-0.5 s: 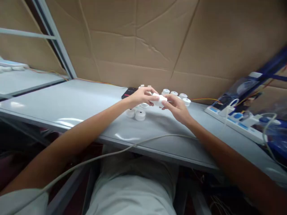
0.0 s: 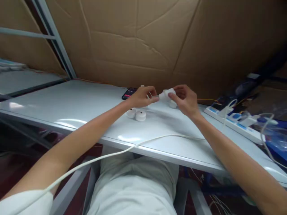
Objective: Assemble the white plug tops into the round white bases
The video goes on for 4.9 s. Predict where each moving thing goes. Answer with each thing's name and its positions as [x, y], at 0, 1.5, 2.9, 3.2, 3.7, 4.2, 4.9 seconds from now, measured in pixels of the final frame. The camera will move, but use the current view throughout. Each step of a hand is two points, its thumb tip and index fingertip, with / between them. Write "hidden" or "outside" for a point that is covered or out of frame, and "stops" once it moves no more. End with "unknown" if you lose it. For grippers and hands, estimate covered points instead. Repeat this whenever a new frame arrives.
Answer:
white plug top: [163, 97] [166, 102] hidden hidden hidden hidden hidden
round white base: hidden [153, 109] [164, 97] [163, 98] stops
left hand: [159, 100]/[155, 98] [148, 97]/[148, 92] [162, 95]/[159, 94] [164, 89]/[156, 99] [163, 87]/[154, 100] [163, 87]/[155, 98] [162, 91]/[157, 99]
right hand: [167, 93]/[171, 91] [151, 111]/[152, 111] [159, 104]/[165, 94] [159, 105]/[164, 96] [158, 105]/[161, 99] [159, 105]/[161, 98] [158, 106]/[162, 95]

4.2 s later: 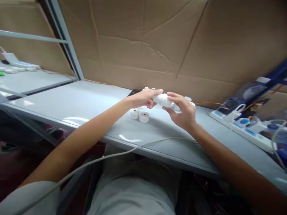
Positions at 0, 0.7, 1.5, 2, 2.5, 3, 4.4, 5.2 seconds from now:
round white base: [166, 100] [166, 101] [165, 102] [169, 103] [160, 106] [159, 101] [163, 92] [163, 92]
white plug top: [158, 99] [158, 100] [157, 101] [162, 102] [156, 108] [157, 105] [162, 96] [162, 96]
round white base: [144, 117] [144, 117] [144, 117] [144, 117] [144, 117] [144, 117] [161, 108] [168, 102]
white plug top: [153, 89] [153, 89] [153, 89] [153, 89] [153, 89] [153, 89] [169, 103] [160, 102]
left hand: [167, 90]/[159, 100] [166, 93]/[161, 101] [166, 93]/[159, 101] [167, 107]/[163, 99] [158, 114]/[163, 103] [159, 106]/[159, 99] [158, 113]/[165, 104] [162, 108]/[164, 96]
right hand: [163, 107]/[165, 100] [162, 108]/[167, 98] [161, 109]/[164, 101] [168, 96]/[168, 103] [162, 103]/[168, 101] [178, 98]/[179, 99] [167, 105]/[172, 106] [168, 104]/[170, 97]

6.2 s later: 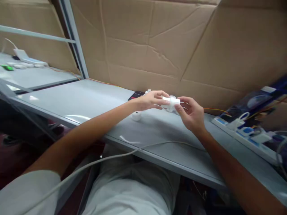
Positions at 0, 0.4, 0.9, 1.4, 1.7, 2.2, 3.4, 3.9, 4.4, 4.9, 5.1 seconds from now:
round white base: [175, 104] [172, 109] [161, 110] [165, 101] stops
white plug top: [166, 103] [165, 106] [160, 116] [163, 105] stops
round white base: [136, 116] [136, 116] [136, 116] [136, 116] [136, 116] [141, 117] [169, 105] [169, 105] [171, 105] [167, 109] [168, 109]
white plug top: [147, 96] [147, 96] [147, 96] [147, 96] [149, 97] [152, 100] [161, 104] [162, 102] [163, 104] [160, 108] [160, 109]
left hand: [171, 104]/[170, 101] [168, 113]/[168, 106] [159, 117]/[165, 108] [161, 108]/[166, 99] [153, 101]/[156, 94] [151, 103]/[155, 100] [166, 103]/[163, 104] [167, 106]/[166, 102] [170, 103]/[166, 103] [162, 115]/[164, 104] [161, 115]/[164, 102]
right hand: [174, 105]/[176, 102] [172, 103]/[169, 106] [165, 112]/[165, 110] [170, 111]/[169, 112] [159, 120]/[154, 114] [141, 125]/[139, 118] [166, 112]/[171, 102] [165, 108]/[171, 103] [171, 99]/[169, 101] [168, 101]/[165, 109] [164, 104]/[166, 110]

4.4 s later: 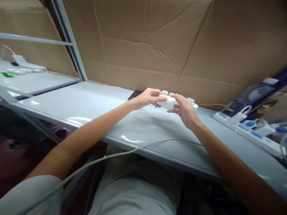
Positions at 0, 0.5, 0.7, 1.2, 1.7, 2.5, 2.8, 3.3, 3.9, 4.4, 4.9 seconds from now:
round white base: [170, 103] [167, 107] [167, 107] [165, 111] [168, 105] [154, 94] [158, 91] stops
white plug top: [162, 102] [159, 106] [160, 107] [161, 113] [163, 107] [152, 99] [156, 96] stops
round white base: [143, 105] [143, 105] [143, 105] [143, 105] [143, 105] [143, 105] [143, 105] [147, 101] [154, 117] [156, 111] [159, 108]
white plug top: [148, 91] [148, 91] [148, 91] [148, 91] [148, 91] hidden hidden hidden [150, 108] [152, 114] [151, 108]
left hand: [169, 101]/[165, 100] [162, 113]/[163, 102] [161, 113]/[164, 100] [160, 117]/[169, 106] [164, 114]/[165, 98] [152, 99]/[155, 93] [154, 96]/[158, 88] [149, 104]/[152, 100] [150, 120]/[159, 107] [157, 122]/[159, 110] [157, 105]/[153, 107]
right hand: [171, 96]/[168, 99] [168, 98]/[165, 107] [163, 102]/[166, 107] [164, 101]/[169, 111] [163, 103]/[167, 106] [157, 117]/[156, 114] [157, 120]/[154, 116] [152, 122]/[149, 110] [150, 122]/[153, 119] [153, 117]/[152, 110] [157, 115]/[159, 106]

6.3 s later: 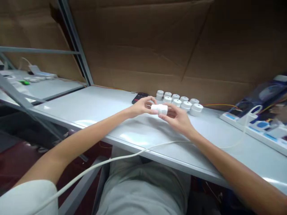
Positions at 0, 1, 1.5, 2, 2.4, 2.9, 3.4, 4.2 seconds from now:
round white base: [163, 110] [164, 113] [163, 108] [164, 113] [163, 111] [161, 113] [154, 108] [159, 98]
white plug top: [155, 109] [157, 111] [155, 108] [157, 109] [156, 109] [156, 114] [153, 114] [157, 102]
left hand: [160, 114]/[155, 106] [161, 118]/[157, 109] [162, 107]/[156, 105] [162, 111]/[157, 106] [161, 111]/[156, 106] [160, 123]/[162, 107] [157, 117]/[156, 107] [153, 107]/[158, 95]
right hand: [158, 115]/[160, 108] [159, 111]/[162, 116] [165, 105]/[164, 106] [166, 105]/[164, 115] [160, 113]/[161, 111] [159, 111]/[164, 108] [158, 116]/[159, 115] [159, 121]/[158, 121]

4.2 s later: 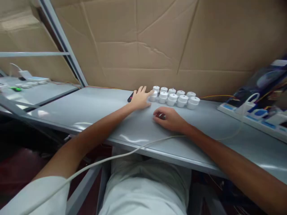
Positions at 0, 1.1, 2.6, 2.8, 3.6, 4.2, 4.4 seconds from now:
left hand: [150, 104]/[154, 90] [159, 126]/[158, 106] [159, 126]/[161, 104] [160, 127]/[164, 100] [165, 123]/[170, 96] [166, 123]/[173, 99] [164, 118]/[169, 106]
right hand: [155, 118]/[154, 118] [158, 122]/[157, 107] [159, 112]/[159, 104] [162, 104]/[163, 101] [170, 97]/[171, 96] [171, 99]/[172, 98] [170, 104]/[169, 104]

